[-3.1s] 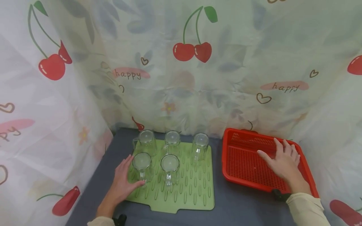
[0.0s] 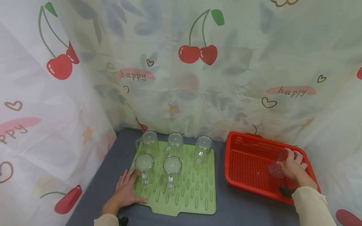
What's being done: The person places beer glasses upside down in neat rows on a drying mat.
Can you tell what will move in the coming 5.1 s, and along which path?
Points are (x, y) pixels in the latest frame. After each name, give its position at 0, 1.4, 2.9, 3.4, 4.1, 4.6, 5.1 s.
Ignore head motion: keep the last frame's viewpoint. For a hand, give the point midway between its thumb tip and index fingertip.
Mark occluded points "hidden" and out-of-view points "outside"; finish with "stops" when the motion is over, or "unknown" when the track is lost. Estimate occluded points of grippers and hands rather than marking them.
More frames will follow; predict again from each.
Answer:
clear glass beer mug: (282, 164) (272, 162) (255, 154) (248, 151) (235, 152) (223, 154) (214, 159)
right hand: (278, 153) (271, 153) (266, 146) (260, 146) (246, 147) (235, 149) (227, 153)

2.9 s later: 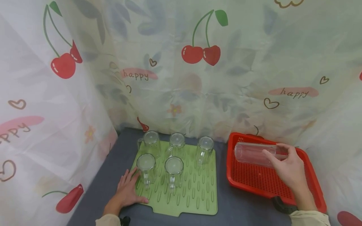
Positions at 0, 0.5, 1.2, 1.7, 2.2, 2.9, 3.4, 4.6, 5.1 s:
clear glass beer mug: (257, 154) (250, 151) (237, 152) (225, 155) (216, 160) (207, 165) (204, 168) (200, 172) (202, 173)
right hand: (268, 147) (262, 147) (248, 147) (238, 150) (229, 153) (221, 157) (219, 160) (216, 162) (215, 162)

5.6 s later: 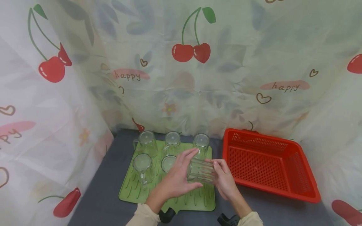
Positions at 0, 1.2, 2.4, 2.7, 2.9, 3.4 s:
left hand: (200, 165) (209, 170) (211, 172) stops
right hand: (211, 160) (208, 168) (220, 158) stops

